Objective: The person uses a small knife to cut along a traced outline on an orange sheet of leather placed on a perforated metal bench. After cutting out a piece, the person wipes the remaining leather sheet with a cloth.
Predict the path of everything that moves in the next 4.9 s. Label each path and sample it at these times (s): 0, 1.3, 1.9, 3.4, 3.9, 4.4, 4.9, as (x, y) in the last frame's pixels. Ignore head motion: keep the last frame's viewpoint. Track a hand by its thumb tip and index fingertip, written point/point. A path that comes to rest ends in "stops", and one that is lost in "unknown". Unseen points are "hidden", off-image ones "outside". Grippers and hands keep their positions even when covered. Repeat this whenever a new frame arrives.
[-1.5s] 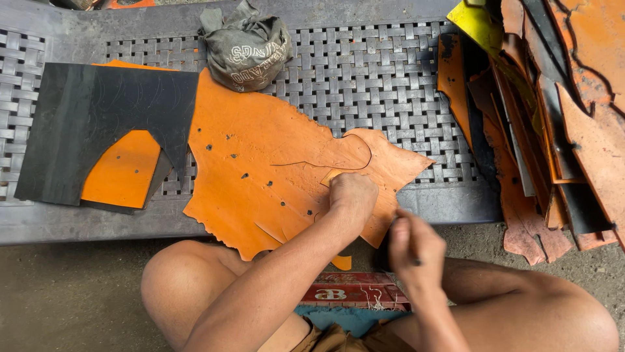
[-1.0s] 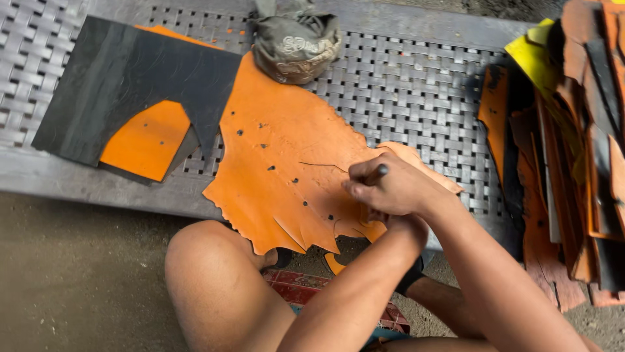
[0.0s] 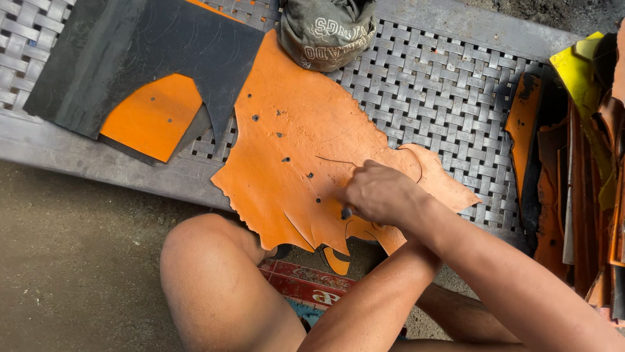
wooden-handled awl: (347, 210) (507, 189) (441, 289) (425, 261) stops
small curved orange template: hidden (378, 204) (337, 222) (413, 213) stops
left hand: (396, 212)/(390, 200) (386, 213)/(386, 193) (346, 242)/(323, 214) (408, 234)/(410, 210) stops
right hand: (350, 205)/(365, 203) (470, 178)/(480, 184) (422, 276)/(431, 267) (411, 248)/(415, 233) stops

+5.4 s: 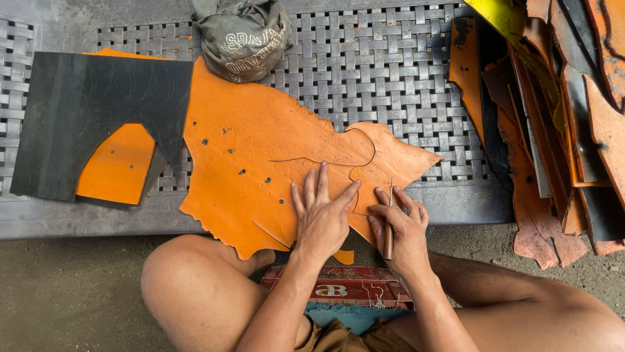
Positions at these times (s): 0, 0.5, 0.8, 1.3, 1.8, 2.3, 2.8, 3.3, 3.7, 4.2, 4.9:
wooden-handled awl: (389, 230) (389, 231) (388, 232) (388, 231) (408, 165) (404, 166) (389, 261) (403, 257) (399, 249) (516, 256) (349, 171)
small curved orange template: (363, 188) (364, 189) (364, 188) (362, 179) (362, 181) (362, 179) (360, 181) (359, 178) (358, 176) (357, 173) hidden
left hand: (348, 206)/(358, 185) (344, 207)/(358, 185) (345, 206)/(359, 184) (361, 212)/(364, 187) (357, 209)/(363, 186) (352, 209)/(362, 186) (351, 212)/(359, 186) (371, 194)/(370, 196) (369, 202)/(369, 200) (378, 203)/(380, 204) (399, 204)/(389, 201)
right hand: (372, 220)/(372, 209) (370, 221)/(371, 208) (369, 221)/(371, 209) (373, 220)/(375, 209) (383, 151)/(375, 163) (379, 154)/(373, 171) (378, 230)/(379, 240) (381, 229)/(372, 234) (375, 222)/(375, 237) (485, 206)/(473, 216) (329, 188)/(350, 194)

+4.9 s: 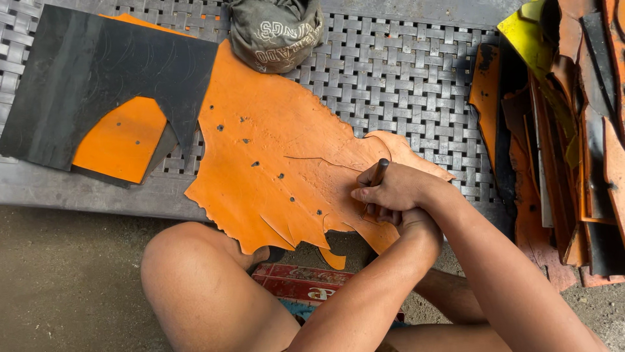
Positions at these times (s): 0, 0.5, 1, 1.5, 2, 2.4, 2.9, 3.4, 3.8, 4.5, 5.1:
wooden-handled awl: (377, 179) (377, 179) (356, 176) (371, 143) (376, 139) (434, 156) (431, 273) (431, 274) (444, 262) (426, 248) (429, 245)
small curved orange template: hidden hidden (373, 213) (373, 205) (372, 205) (369, 201) (345, 217) (356, 236) (367, 216) (404, 201) (403, 202)
left hand: (413, 217)/(404, 213) (411, 219)/(403, 213) (412, 219)/(404, 214) (387, 213)/(383, 195) (389, 216)/(382, 192) (393, 223)/(383, 208) (354, 239)/(333, 218) (341, 239)/(343, 227) (359, 228)/(358, 204) (406, 229)/(394, 194) (383, 212)/(389, 195)
right hand: (354, 193)/(374, 202) (355, 196)/(374, 206) (346, 180)/(353, 181) (350, 157)/(369, 169) (357, 150)/(367, 161) (410, 145)/(405, 158) (416, 249)/(421, 242) (415, 252)/(416, 246) (431, 236)/(426, 227) (406, 236)/(416, 222) (410, 235)/(416, 221)

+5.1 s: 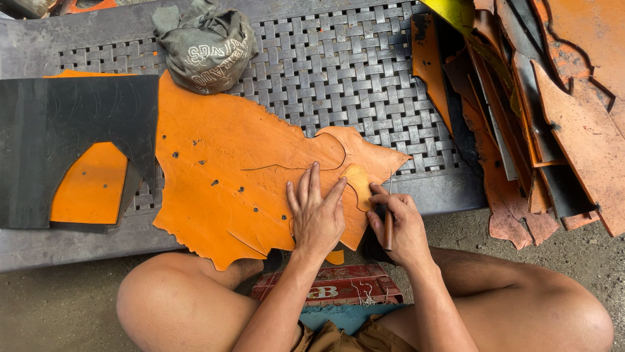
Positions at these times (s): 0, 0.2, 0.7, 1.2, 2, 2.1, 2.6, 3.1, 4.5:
wooden-handled awl: (389, 221) (388, 221) (384, 222) (383, 221) (381, 221) (381, 221) (408, 214) (399, 132) (396, 233)
left hand: (342, 200)/(345, 181) (340, 202)/(346, 183) (345, 200)/(348, 184) (344, 201)/(348, 184) (348, 198)/(347, 182) (353, 201)/(346, 182) (345, 200)/(353, 178) (356, 202)/(352, 178) (345, 201)/(352, 179)
right hand: (370, 215)/(372, 201) (367, 215)/(371, 202) (362, 219)/(368, 202) (361, 218)/(366, 202) (359, 218)/(366, 202) (361, 218)/(366, 202) (384, 193)/(386, 190) (376, 122)/(372, 143) (378, 209)/(376, 223)

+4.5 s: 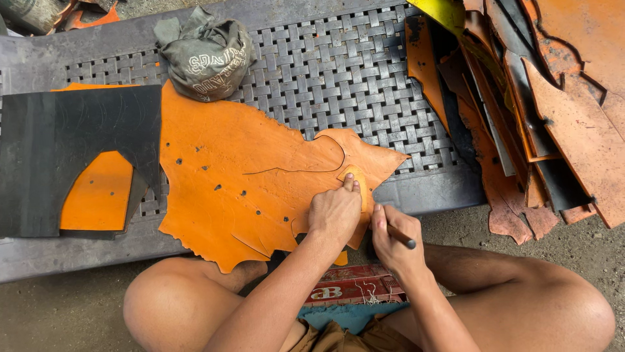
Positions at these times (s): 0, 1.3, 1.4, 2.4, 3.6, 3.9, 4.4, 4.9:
wooden-handled awl: (395, 233) (503, 244) (497, 223) (311, 205) (432, 140) (407, 178) (404, 199) (404, 196)
small curved orange template: (358, 184) (347, 173) (349, 179) hidden (351, 188) (337, 197) (307, 213) (328, 196)
left hand: (345, 203)/(351, 181) (369, 204)/(366, 193) (379, 202)/(367, 193) (386, 203)/(377, 190) (376, 213)/(365, 197) (339, 229)/(336, 217) (292, 232)/(286, 212) (301, 192)/(316, 181)
right hand: (377, 209)/(376, 223) (477, 194)/(471, 186) (459, 179)/(441, 176) (318, 203)/(340, 194) (395, 136)/(399, 134) (395, 174)/(395, 162) (385, 191)/(393, 179) (381, 193)/(390, 178)

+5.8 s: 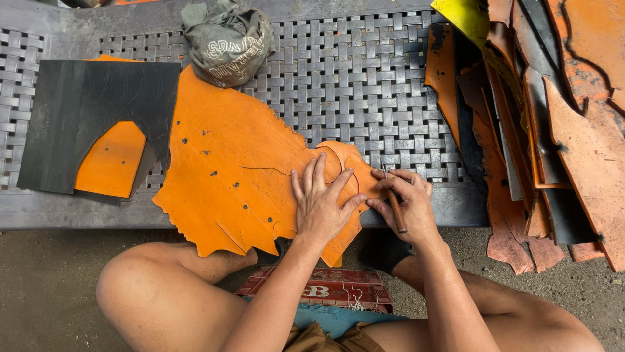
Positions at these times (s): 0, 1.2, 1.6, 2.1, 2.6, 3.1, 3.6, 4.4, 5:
wooden-handled awl: (394, 205) (393, 205) (391, 202) (415, 147) (397, 138) (396, 152) (437, 235) (432, 231) (345, 158)
left hand: (362, 196)/(349, 173) (355, 192)/(348, 174) (352, 198)/(351, 187) (358, 194)/(354, 182) (362, 193)/(358, 188) (361, 197)/(356, 193) (366, 193)/(364, 192) (380, 185)/(379, 185) (419, 187)/(403, 180)
right hand: (367, 206)/(378, 188) (365, 205)/(375, 188) (369, 204)/(374, 181) (390, 131)/(375, 150) (373, 127)/(367, 146) (371, 143)/(372, 160) (418, 204)/(401, 215) (421, 192)/(422, 214) (324, 175)/(339, 181)

